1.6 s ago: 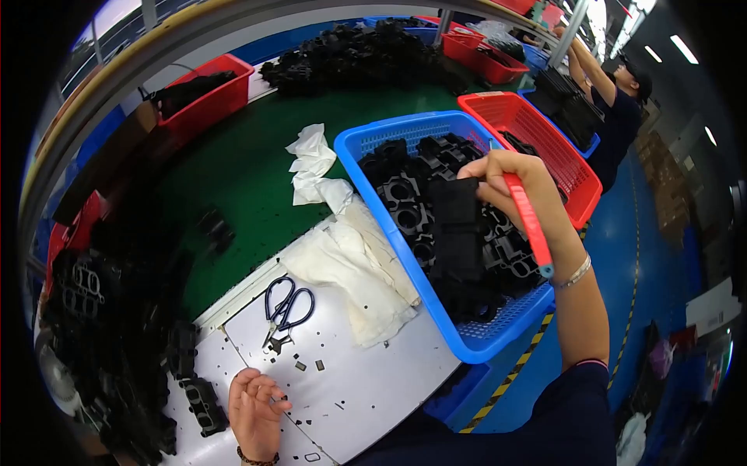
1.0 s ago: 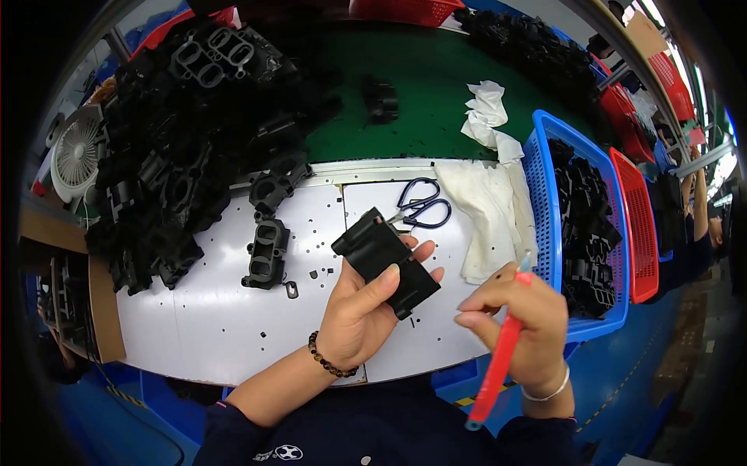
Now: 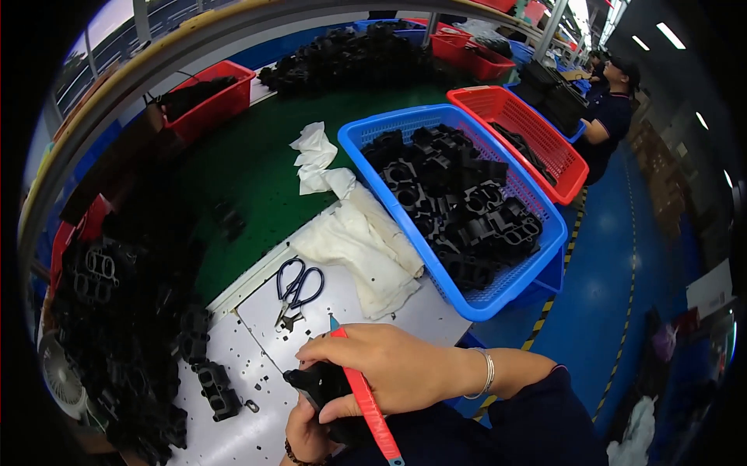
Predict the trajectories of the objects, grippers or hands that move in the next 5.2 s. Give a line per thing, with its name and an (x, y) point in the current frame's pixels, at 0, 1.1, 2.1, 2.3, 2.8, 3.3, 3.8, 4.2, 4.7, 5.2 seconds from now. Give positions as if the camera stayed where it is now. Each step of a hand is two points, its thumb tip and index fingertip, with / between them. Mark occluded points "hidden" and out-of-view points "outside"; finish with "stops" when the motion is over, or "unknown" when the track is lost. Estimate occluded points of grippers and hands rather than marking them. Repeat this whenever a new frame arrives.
red craft knife: (365, 398) (447, 217) (511, 265) (496, 274) (490, 275) (458, 232) (441, 237) (449, 253) (411, 182) (428, 169)
left hand: (297, 398)/(320, 364) (314, 365)/(333, 352) stops
right hand: (333, 403)/(311, 352) (444, 194)/(446, 180) (491, 246)/(477, 243) (487, 251)/(476, 244) (476, 277)/(475, 248) (445, 240)/(454, 208) (431, 247)/(437, 220) (438, 251)/(441, 230) (398, 181)/(419, 172) (423, 161)/(439, 150)

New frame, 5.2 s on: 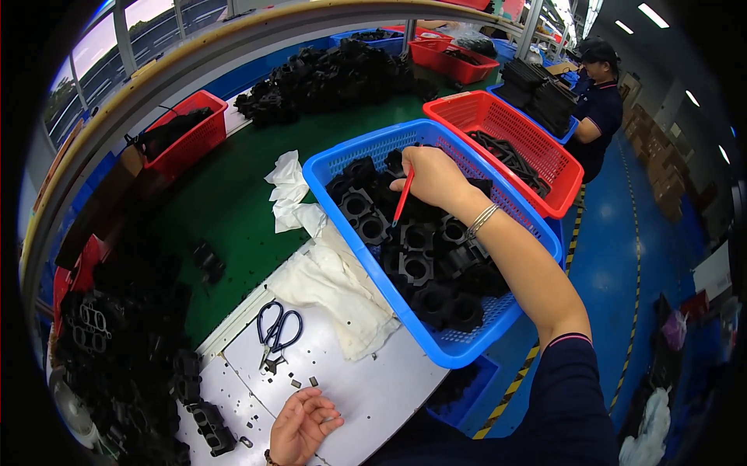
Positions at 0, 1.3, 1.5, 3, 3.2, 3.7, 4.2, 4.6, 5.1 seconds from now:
red craft knife: (403, 195) (391, 192) (399, 192) (424, 167) (424, 162) (447, 154) (467, 139) (423, 153) (427, 153)
black plastic housing: hidden hidden hidden hidden hidden hidden (464, 136) (425, 135) (424, 165)
right hand: (396, 186)/(413, 172) (380, 199)/(408, 190) (386, 199)/(411, 198) (426, 157)/(441, 153) (423, 156)/(437, 153) (431, 155)/(459, 156) (455, 141)/(475, 127) (423, 141)/(432, 121) (433, 140)/(439, 133)

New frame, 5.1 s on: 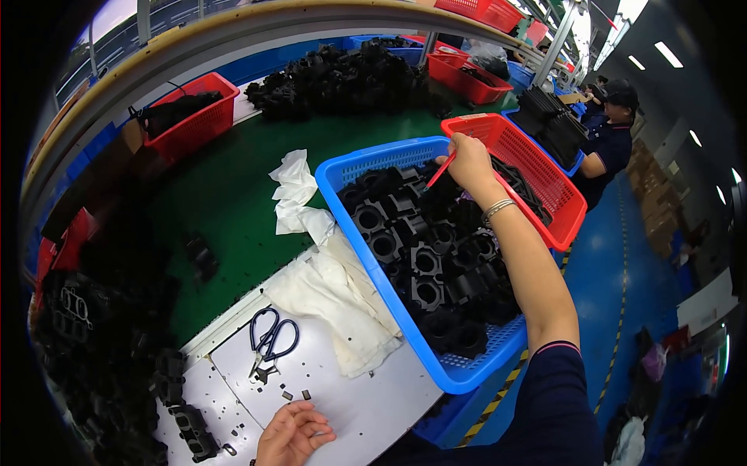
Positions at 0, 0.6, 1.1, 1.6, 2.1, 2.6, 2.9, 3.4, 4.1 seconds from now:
red craft knife: (441, 170) (481, 216) (505, 188) (484, 196) (475, 192) (474, 208) (480, 224) (463, 235) (461, 253)
black plastic housing: (477, 216) (474, 215) (474, 188) (455, 222) (452, 227) (447, 223) hidden hidden hidden
right hand: (449, 158)/(456, 152) (476, 215)/(487, 201) (483, 187)/(500, 182) (461, 206)/(478, 201) (457, 212)/(468, 204) (450, 227)/(468, 214) (459, 236)/(474, 221) (462, 236)/(470, 220) (451, 253)/(471, 234)

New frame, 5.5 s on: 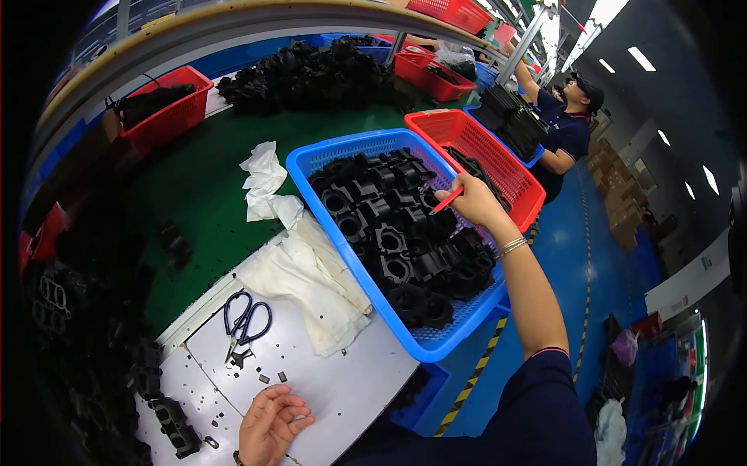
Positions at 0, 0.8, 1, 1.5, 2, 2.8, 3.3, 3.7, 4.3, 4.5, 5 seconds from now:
red craft knife: (448, 199) (457, 180) (472, 172) (438, 210) (497, 227) (448, 214) (456, 201) (441, 210) (473, 205) (494, 270) (502, 257)
black plastic housing: (444, 221) (444, 211) (445, 194) (429, 213) (422, 215) (422, 215) hidden hidden hidden hidden hidden
black plastic housing: hidden hidden hidden hidden (471, 244) (454, 198) (449, 187) (438, 189) (445, 207) stops
black plastic housing: hidden hidden hidden hidden (466, 278) (466, 278) (466, 278) (466, 278) (466, 278) (467, 278) (488, 238)
right hand: (437, 202)/(455, 200) (451, 195)/(446, 193) (459, 189)/(448, 186) (435, 207)/(444, 207) (486, 224)/(507, 222) (450, 202)/(467, 196) (453, 191)/(470, 192) (443, 199)/(458, 193) (463, 194)/(475, 200) (473, 275)/(496, 262) (501, 250)/(504, 242)

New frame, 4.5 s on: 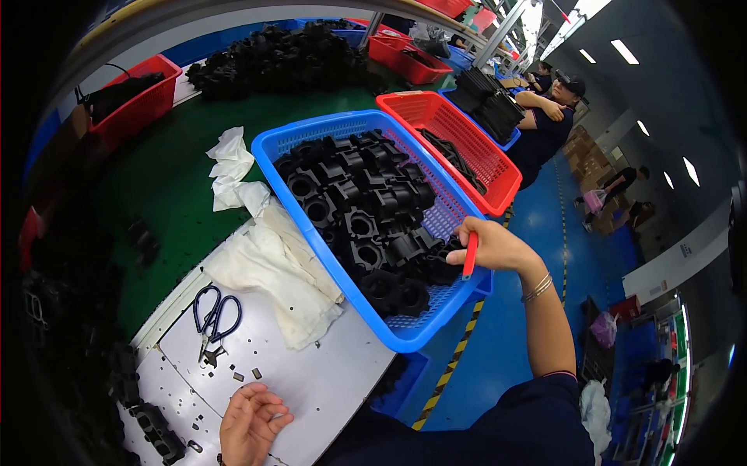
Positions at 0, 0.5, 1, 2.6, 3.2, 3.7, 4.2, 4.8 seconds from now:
red craft knife: (470, 254) (479, 241) (440, 264) (455, 242) (455, 240) (467, 244) (446, 254) (353, 256)
black plastic housing: (442, 262) (464, 221) (423, 236) hidden hidden hidden hidden hidden
right hand: (449, 260)/(472, 246) (477, 233)/(481, 225) (427, 267)/(437, 241) (442, 234)/(464, 226) (447, 231)/(468, 222) (461, 223)/(472, 227) (447, 235)/(452, 231) (345, 251)/(371, 226)

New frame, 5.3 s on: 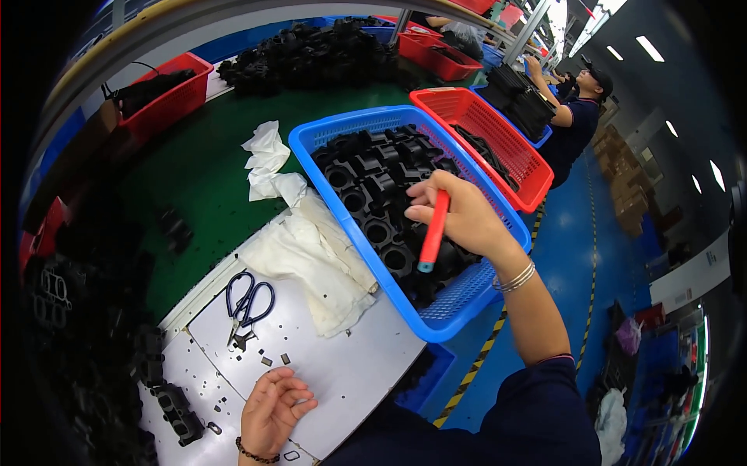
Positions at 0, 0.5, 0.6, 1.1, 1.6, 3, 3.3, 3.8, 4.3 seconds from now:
red craft knife: (434, 231) (425, 253) (429, 242) (416, 255) (459, 232) (479, 233) (496, 243) (491, 253) (452, 239)
right hand: (409, 219)/(432, 208) (420, 232)/(432, 225) (411, 222)/(427, 216) (416, 237)/(429, 223) (441, 215)/(471, 210) (477, 223)/(497, 217) (487, 238)/(504, 231) (478, 233)/(493, 230) (445, 220)/(464, 214)

